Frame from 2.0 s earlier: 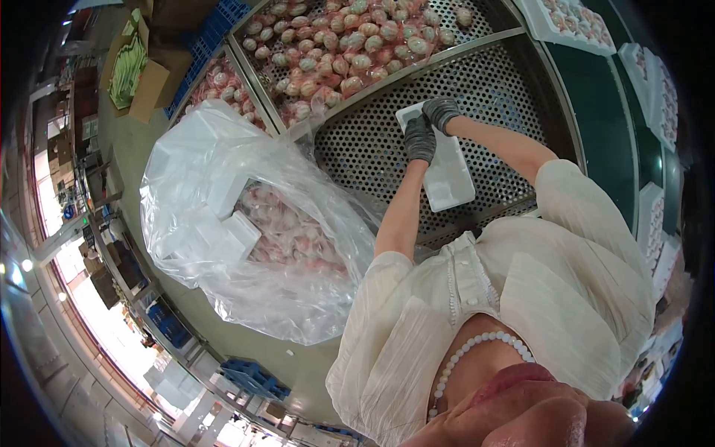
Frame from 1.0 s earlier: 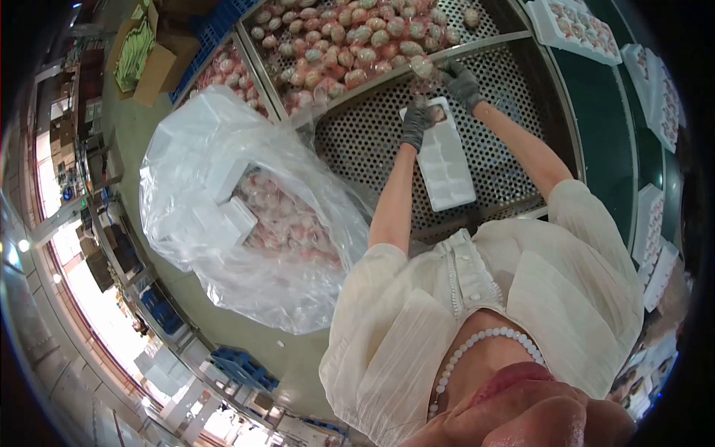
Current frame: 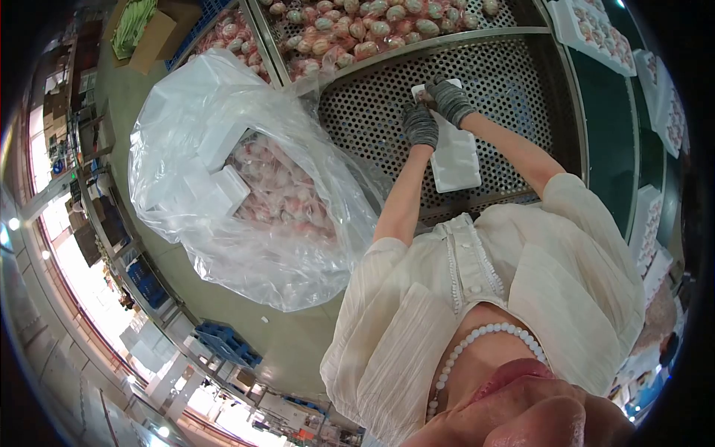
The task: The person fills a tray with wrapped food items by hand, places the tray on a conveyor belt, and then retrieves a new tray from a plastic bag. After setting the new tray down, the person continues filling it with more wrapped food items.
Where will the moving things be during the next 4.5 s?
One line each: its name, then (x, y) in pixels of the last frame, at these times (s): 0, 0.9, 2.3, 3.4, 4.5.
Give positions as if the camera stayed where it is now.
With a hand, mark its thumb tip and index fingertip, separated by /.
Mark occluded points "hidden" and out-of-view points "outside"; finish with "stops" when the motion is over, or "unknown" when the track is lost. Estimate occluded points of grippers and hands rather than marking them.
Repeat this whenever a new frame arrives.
plastic-wrapped egg: hidden hidden outside (467, 122) (464, 119)
left hand: (423, 114)/(415, 98) (422, 96)/(419, 111) (432, 107)/(406, 103) (455, 126)/(450, 118) (464, 138)/(460, 125)
right hand: (428, 102)/(429, 89) (426, 104)/(431, 99) (431, 1)/outside (466, 127)/(475, 112) (469, 121)/(471, 118)

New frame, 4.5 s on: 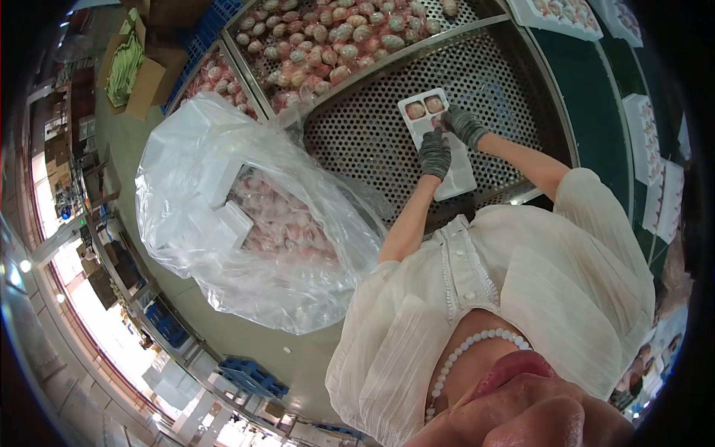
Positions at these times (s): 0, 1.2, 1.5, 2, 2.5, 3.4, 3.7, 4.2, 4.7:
plastic-wrapped egg: hidden (385, 27) (416, 87) (429, 127) (418, 130) (422, 131) stops
plastic-wrapped egg: hidden hidden hidden hidden hidden hidden hidden (399, 15) (412, 33)
left hand: (443, 141)/(437, 129) (436, 132)/(433, 123) (395, 107)/(402, 103) (415, 134)/(412, 128) (415, 132)/(414, 128) (421, 135)/(416, 133) (417, 132)/(411, 137) (424, 136)/(405, 129) (421, 134)/(411, 126)
right hand: (446, 124)/(448, 120) (380, 26)/(381, 22) (417, 68)/(411, 82) (435, 138)/(439, 116) (429, 138)/(433, 133) (429, 135)/(432, 133) (428, 128)/(434, 124) (399, 35)/(392, 20) (405, 34)/(401, 32)

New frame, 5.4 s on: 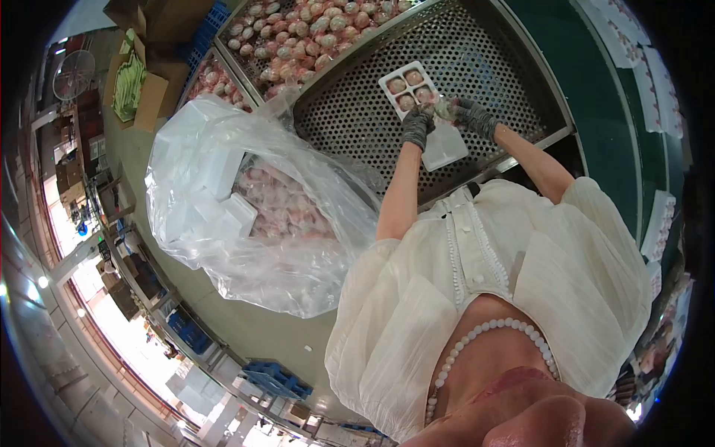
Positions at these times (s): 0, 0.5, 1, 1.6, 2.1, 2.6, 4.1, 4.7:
plastic-wrapped egg: hidden hidden hidden hidden hidden hidden (447, 120) (422, 119)
left hand: (428, 107)/(429, 108) (431, 111)/(424, 109) (431, 122)/(428, 114) (433, 123)/(428, 110) (431, 121)/(429, 119) (433, 114)/(416, 108) (443, 134)/(440, 129) (411, 119)/(410, 120)
right hand: (451, 107)/(447, 104) (437, 111)/(443, 95) (434, 118)/(432, 110) (428, 114)/(433, 109) (432, 115)/(438, 113) (417, 54)/(424, 55) (458, 118)/(457, 109) (423, 130)/(430, 117)

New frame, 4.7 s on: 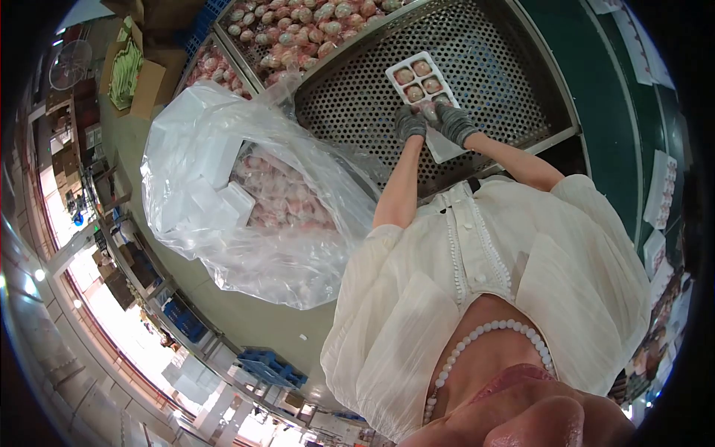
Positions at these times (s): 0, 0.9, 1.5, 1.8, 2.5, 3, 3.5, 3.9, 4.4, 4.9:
plastic-wrapped egg: hidden hidden hidden hidden (377, 49) (449, 107) (450, 113) (447, 120) (448, 120) (451, 116)
left hand: (416, 110)/(414, 111) (423, 119)/(418, 107) (420, 114)/(412, 114) (428, 114)/(409, 111) (406, 94)/(410, 89) (445, 125)/(446, 123) (445, 123)/(437, 118) (450, 134)/(444, 124) (448, 132)/(438, 120) (454, 134)/(449, 129)
right hand: (429, 122)/(436, 109) (429, 112)/(435, 108) (428, 109)/(433, 104) (370, 29)/(371, 22) (387, 51)/(384, 48) (470, 115)/(465, 112) (454, 121)/(460, 103) (448, 126)/(447, 117) (448, 120)/(451, 110) (452, 123)/(453, 121)

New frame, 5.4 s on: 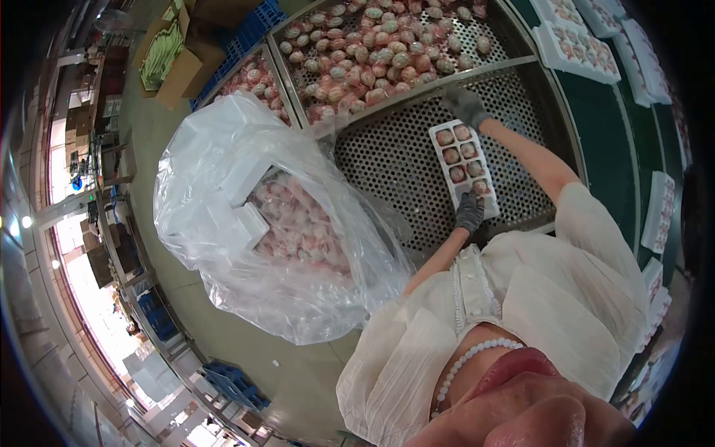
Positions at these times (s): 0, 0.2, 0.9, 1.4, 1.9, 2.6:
plastic-wrapped egg: hidden (422, 61) (434, 119) (477, 195) (467, 190) (463, 188)
left hand: (480, 199)/(473, 191) (480, 191)/(478, 185) (428, 128)/(409, 113) (464, 185)/(465, 184) (460, 187)/(456, 185) (460, 198)/(458, 188)
right hand: (444, 101)/(447, 96) (417, 59)/(422, 48) (441, 108)/(430, 99) (474, 204)/(477, 181) (468, 197)/(472, 183) (467, 192)/(470, 181)

